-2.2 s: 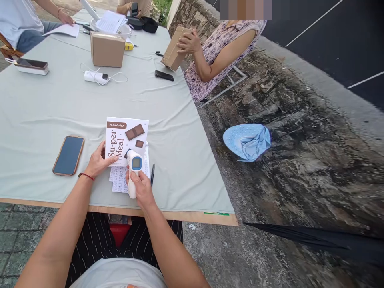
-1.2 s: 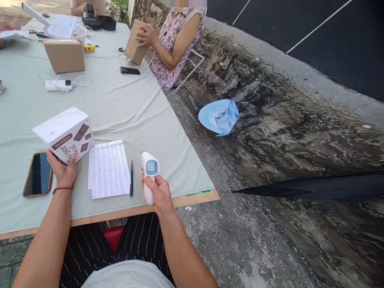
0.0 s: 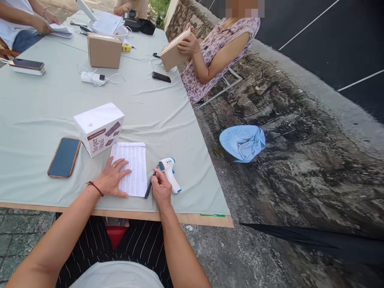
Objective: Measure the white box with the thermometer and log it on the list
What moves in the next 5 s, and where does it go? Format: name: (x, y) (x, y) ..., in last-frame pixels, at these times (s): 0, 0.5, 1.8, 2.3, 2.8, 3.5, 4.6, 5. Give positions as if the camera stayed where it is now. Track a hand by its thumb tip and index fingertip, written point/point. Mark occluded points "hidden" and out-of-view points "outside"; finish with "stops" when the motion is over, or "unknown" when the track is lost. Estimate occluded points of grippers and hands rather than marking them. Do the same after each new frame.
white Super Meal box: (100, 129) (100, 129) (94, 120) (122, 130) (130, 132) stops
black pen: (150, 185) (168, 188) (165, 173) stops
paper list: (129, 169) (130, 164) (129, 161) stops
left hand: (127, 198)/(131, 172) (129, 189)/(136, 180) (102, 142)/(80, 130) (111, 146)/(107, 135) (134, 175)/(135, 176) (134, 177)/(137, 179) stops
right hand: (155, 176)/(152, 169) (159, 176)/(154, 171) (149, 169)/(149, 170) stops

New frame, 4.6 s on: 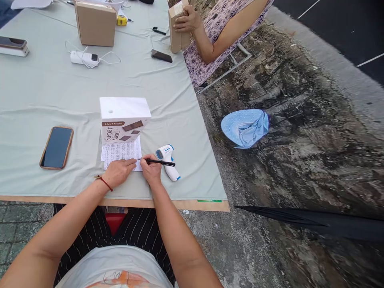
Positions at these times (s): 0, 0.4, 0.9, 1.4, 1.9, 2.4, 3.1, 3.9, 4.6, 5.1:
white Super Meal box: (124, 119) (124, 119) (124, 119) (124, 119) (124, 119) (122, 120) (120, 126) (122, 128) (121, 126) (115, 122)
white and blue infrared thermometer: (168, 161) (168, 161) (168, 161) (168, 161) (168, 161) (168, 161) (166, 157) (128, 156) (128, 155) (148, 161)
black pen: (157, 162) (157, 162) (157, 162) (159, 162) (162, 166) (144, 165) (139, 164) stops
left hand: (129, 167)/(134, 167) (129, 167)/(134, 167) (130, 167)/(134, 167) (129, 166)/(134, 167) (125, 158)/(123, 162) (113, 139)/(102, 122) (107, 137)/(104, 130) (110, 140)/(105, 130) (113, 142)/(105, 130) (106, 137)/(91, 124)
right hand: (143, 159)/(143, 161) (144, 159)/(143, 161) (144, 159)/(143, 161) (145, 159)/(144, 160) (150, 156)/(148, 155) (142, 157)/(139, 146) (157, 161)/(158, 149) (128, 158)/(126, 161) (126, 157)/(125, 160) (143, 162)/(139, 160)

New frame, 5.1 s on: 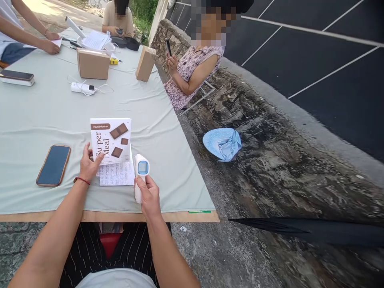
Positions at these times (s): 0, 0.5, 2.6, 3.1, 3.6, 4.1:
white Super Meal box: (111, 141) (99, 131) (106, 134) stops
white and blue infrared thermometer: (141, 174) (155, 165) (159, 170) stops
black pen: (134, 176) (134, 176) hidden (158, 179) (158, 174) (152, 175)
left hand: (103, 154)/(90, 142) (97, 150)/(78, 137) (122, 176)/(123, 174) (122, 177)/(123, 173) (123, 177)/(123, 174) (125, 178)/(125, 173)
right hand: (137, 176)/(133, 174) (149, 171)/(158, 166) unknown

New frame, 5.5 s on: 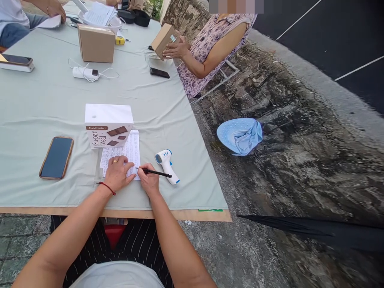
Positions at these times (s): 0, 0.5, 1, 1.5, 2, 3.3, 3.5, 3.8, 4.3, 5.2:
white Super Meal box: (109, 125) (109, 125) (109, 125) (109, 125) (109, 125) (114, 128) (115, 129) (112, 133) (117, 137) (117, 137)
white and blue infrared thermometer: (167, 165) (167, 165) (167, 165) (167, 165) (167, 165) (162, 162) (164, 162) (159, 159) (121, 146) (120, 149)
black pen: (154, 172) (155, 172) (155, 172) (155, 172) (157, 172) (142, 174) stops
right hand: (140, 169)/(140, 171) (140, 169)/(140, 170) (141, 170)/(140, 171) (141, 169)/(141, 170) (143, 169)/(142, 170) (159, 170)/(163, 160) (162, 172)/(169, 165) (162, 163)/(155, 165) (127, 147)/(124, 153) (128, 149)/(124, 150)

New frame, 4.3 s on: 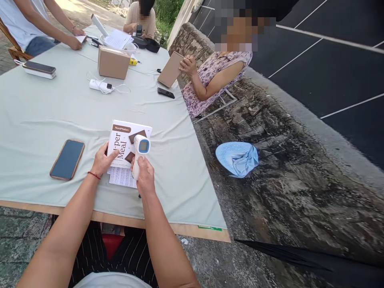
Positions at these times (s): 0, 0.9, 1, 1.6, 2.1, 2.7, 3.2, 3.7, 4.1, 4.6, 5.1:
white Super Meal box: (129, 144) (129, 144) (129, 144) (127, 143) (115, 132) (126, 136) stops
white and blue infrared thermometer: (140, 153) (140, 154) (143, 156) (185, 180) (172, 175) (176, 179) stops
black pen: (140, 194) (140, 194) (140, 194) (140, 194) (140, 194) (140, 194) (148, 183) (171, 186) (165, 185) (163, 184) (162, 185)
left hand: (120, 150)/(117, 145) (122, 153)/(117, 145) (123, 154)/(117, 145) (121, 152)/(115, 145) (113, 148)/(102, 138) (116, 153)/(105, 143) (137, 179)/(134, 180) (138, 182)/(137, 179) stops
right hand: (140, 154)/(134, 160) (140, 157)/(134, 157) (141, 159)/(137, 161) (173, 183)/(165, 185) (167, 179)/(174, 178) (154, 177)/(151, 169) (151, 176)/(145, 177) (159, 178)/(155, 175) (148, 180)/(147, 181) stops

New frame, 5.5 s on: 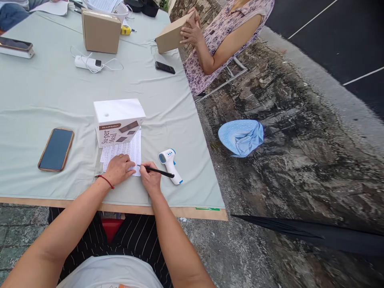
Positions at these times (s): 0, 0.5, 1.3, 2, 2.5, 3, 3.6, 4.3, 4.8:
white and blue infrared thermometer: (170, 165) (170, 165) (170, 165) (170, 165) (170, 165) (167, 159) (127, 162) stops
black pen: (157, 171) (157, 171) (157, 171) (157, 171) (147, 172) (138, 168) stops
left hand: (134, 170)/(133, 166) (134, 170)/(132, 166) (134, 170)/(133, 166) (134, 170)/(133, 167) (116, 147)/(108, 144) unknown
right hand: (142, 167)/(141, 167) (142, 167)/(141, 168) (143, 167)/(142, 168) (144, 167)/(142, 168) (149, 164)/(142, 157) (161, 164)/(168, 160) (125, 163)/(124, 164) (123, 159)/(122, 159) (123, 159)/(123, 160)

